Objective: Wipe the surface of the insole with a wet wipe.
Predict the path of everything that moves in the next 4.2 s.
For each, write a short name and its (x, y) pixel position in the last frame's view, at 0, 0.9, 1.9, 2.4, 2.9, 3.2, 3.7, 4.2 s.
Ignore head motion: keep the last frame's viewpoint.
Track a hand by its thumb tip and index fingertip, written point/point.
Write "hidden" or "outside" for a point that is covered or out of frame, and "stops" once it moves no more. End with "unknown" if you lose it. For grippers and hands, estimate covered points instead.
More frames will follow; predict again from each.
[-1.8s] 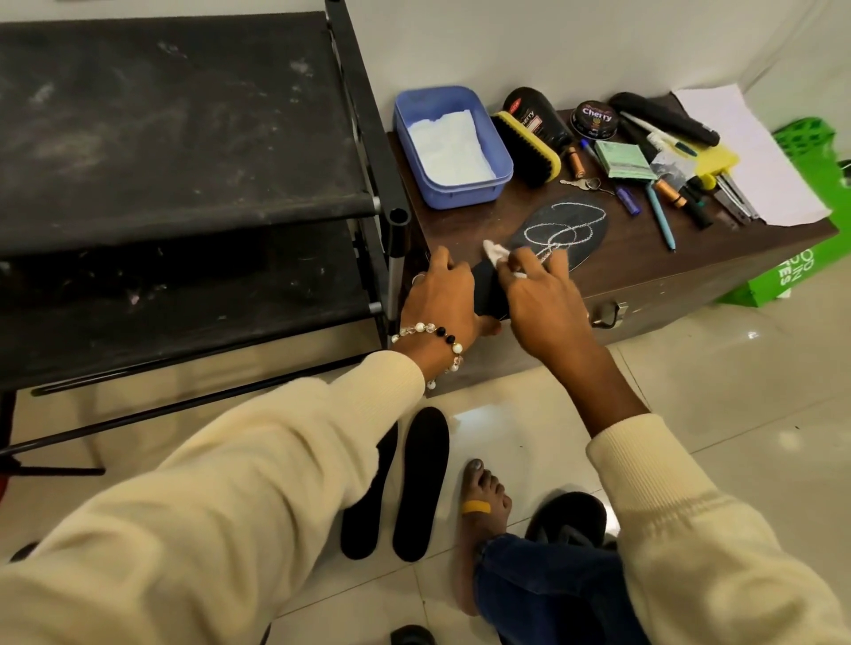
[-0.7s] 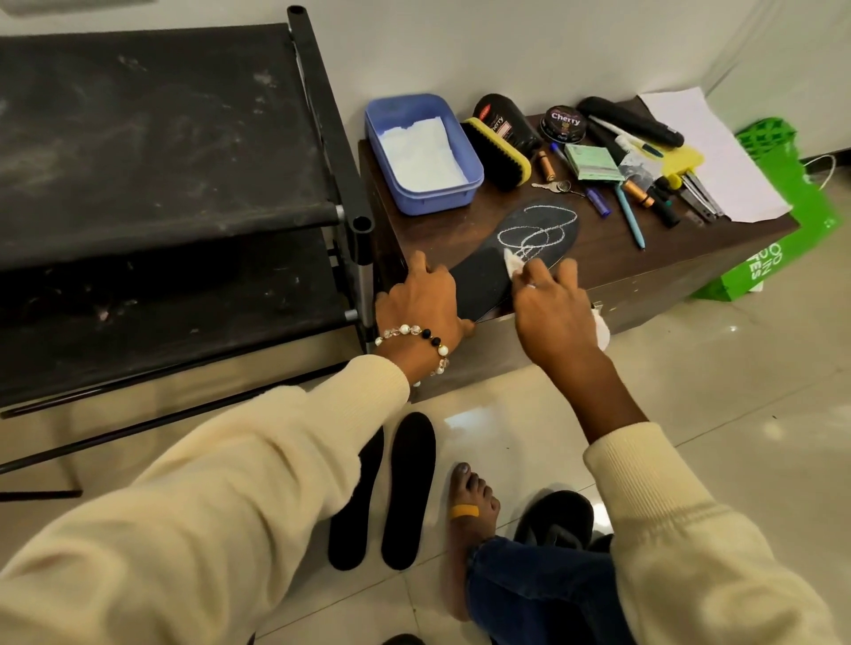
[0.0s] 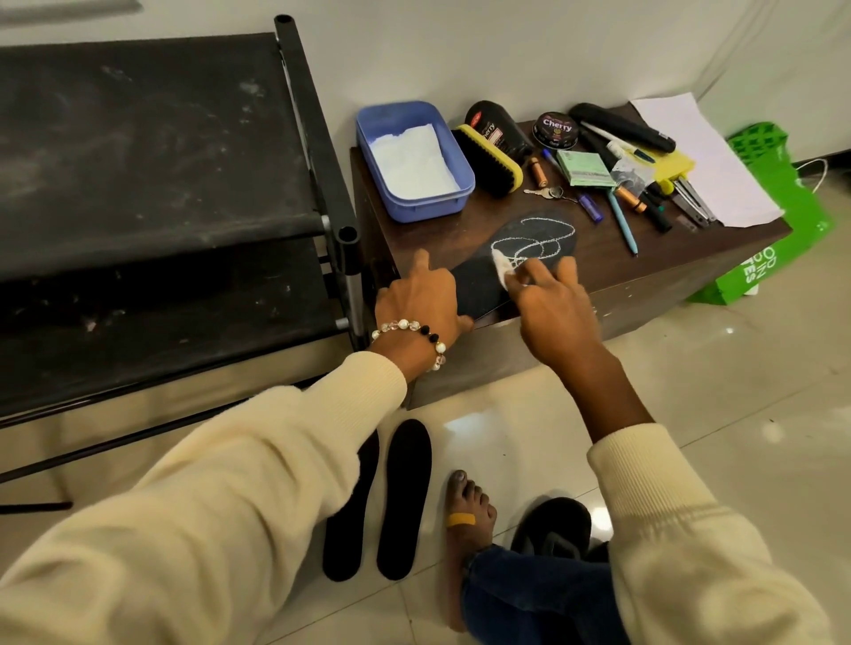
white wet wipe: (504, 267) (459, 259) (475, 274) (486, 285) (517, 272) (494, 274) (520, 257) (500, 255)
right hand: (524, 300)/(509, 264) (476, 293)/(467, 260) (496, 305)/(495, 286) (515, 315)/(498, 281) (540, 309)/(527, 269) (512, 300)/(504, 277) (532, 286)/(529, 261) (508, 286)/(507, 271)

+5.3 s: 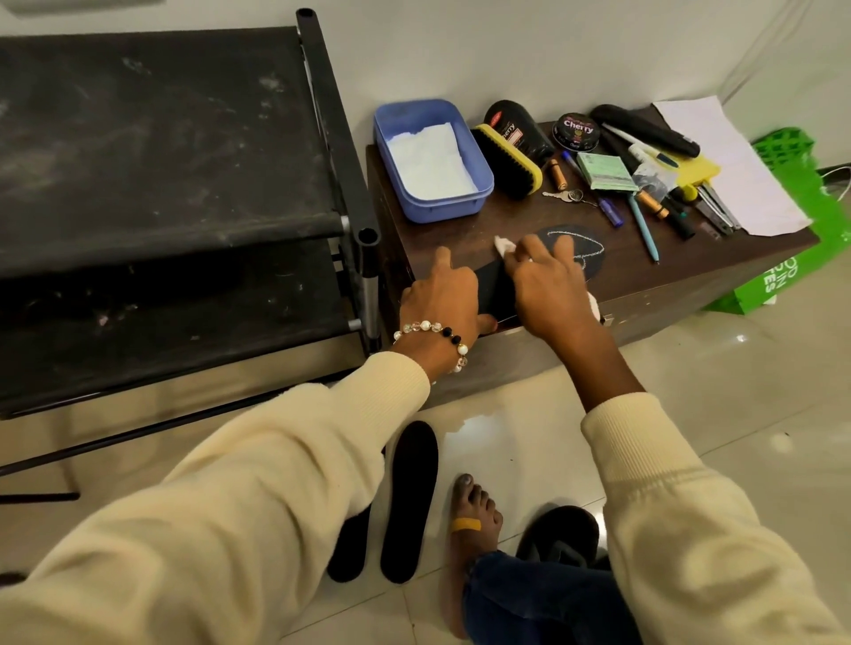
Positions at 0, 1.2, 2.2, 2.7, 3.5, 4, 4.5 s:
black insole with white scribbles: (500, 279) (520, 273) (520, 277) (514, 275) (508, 280) stops
white wet wipe: (504, 247) (535, 280) (560, 262) (528, 257) (518, 242) (536, 240) (518, 255)
right hand: (518, 273)/(515, 253) (558, 316)/(540, 285) (565, 293)/(565, 269) (542, 283)/(535, 258) (532, 268)/(529, 246) (545, 272)/(544, 246) (532, 287)/(526, 253)

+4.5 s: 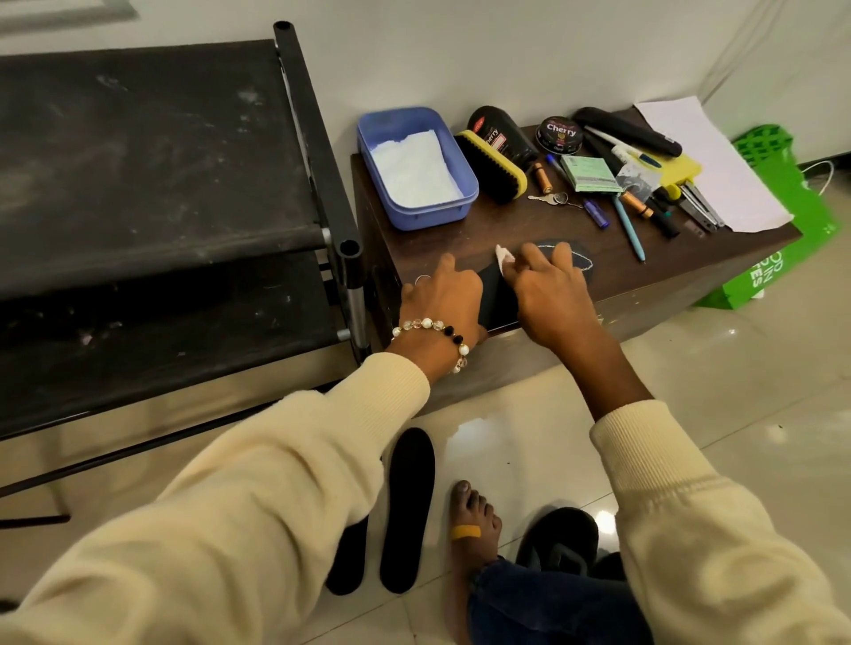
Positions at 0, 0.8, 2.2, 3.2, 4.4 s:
white wet wipe: (505, 259) (552, 274) (558, 279) (516, 250) (560, 235)
left hand: (480, 329)/(463, 299) (497, 329)/(464, 302) stops
right hand: (520, 291)/(513, 257) (563, 312)/(552, 271) (567, 306)/(564, 280) (522, 273)/(523, 258) (575, 266)/(570, 230)

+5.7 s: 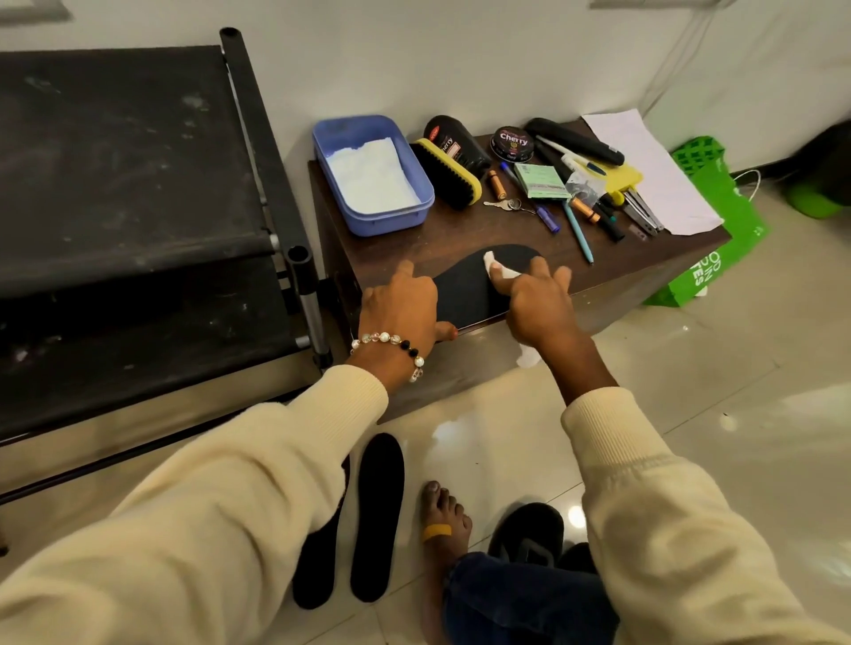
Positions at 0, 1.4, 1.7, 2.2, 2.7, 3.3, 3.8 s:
black insole with white scribbles: (463, 289) (461, 287) (460, 289) (452, 317) (239, 356) outside outside
white wet wipe: (499, 267) (486, 304) (524, 280) (507, 369) (300, 591) outside (86, 635)
left hand: (458, 327)/(423, 304) (456, 328)/(419, 300) (439, 348)/(416, 298) (456, 389)/(409, 333) (95, 497)/(137, 460) outside outside
right hand: (515, 298)/(495, 257) (508, 342)/(490, 301) (542, 321)/(535, 273) (525, 341)/(504, 321) (302, 500)/(270, 476) outside (43, 636)/(37, 644)

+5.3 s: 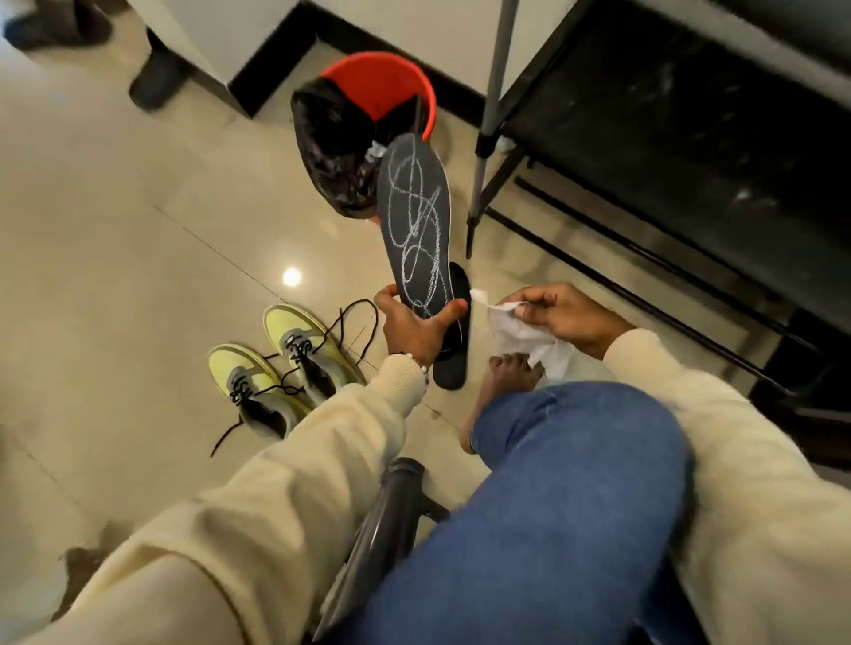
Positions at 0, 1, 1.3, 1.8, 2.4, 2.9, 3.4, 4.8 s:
black insole with white scribbles: (418, 237) outside outside outside outside outside outside outside
white wet wipe: (525, 335) outside outside outside outside outside outside outside
left hand: (461, 303)/(404, 289) outside outside outside outside outside outside outside
right hand: (517, 314)/(499, 306) outside outside outside outside outside outside outside

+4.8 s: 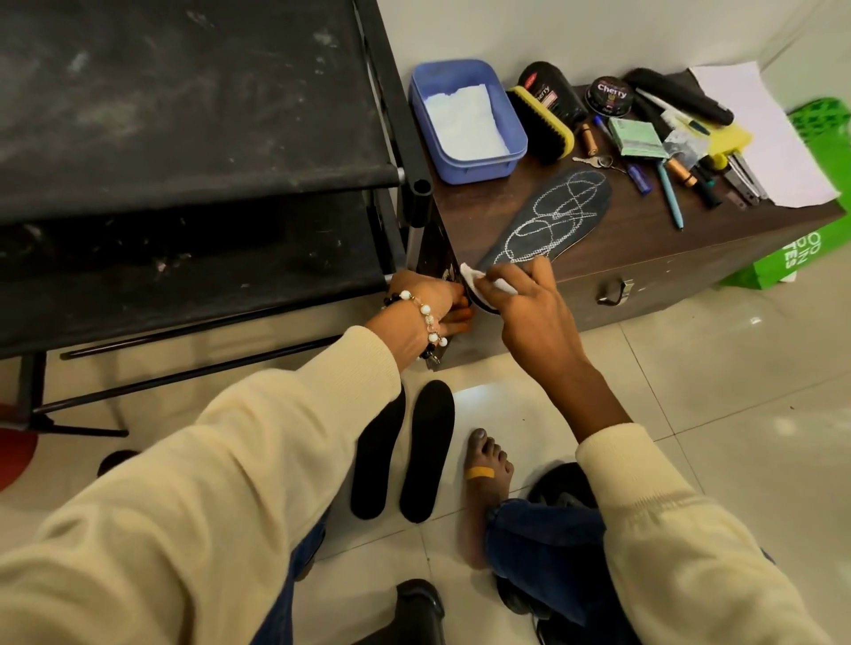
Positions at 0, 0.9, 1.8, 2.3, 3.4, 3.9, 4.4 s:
white wet wipe: (481, 282) (494, 265) (498, 271) (494, 265) (496, 294) (522, 279) (505, 292)
left hand: (466, 296)/(469, 297) (488, 308)/(468, 289) (486, 307)/(459, 274) (486, 306)/(460, 273) (485, 308)/(459, 270) (477, 302)/(463, 277) (483, 305)/(458, 263)
right hand: (512, 298)/(485, 277) (521, 283)/(498, 263) (527, 294)/(505, 270) (515, 285)/(492, 256) (525, 321)/(492, 280) (552, 311)/(534, 265) (526, 324)/(506, 277)

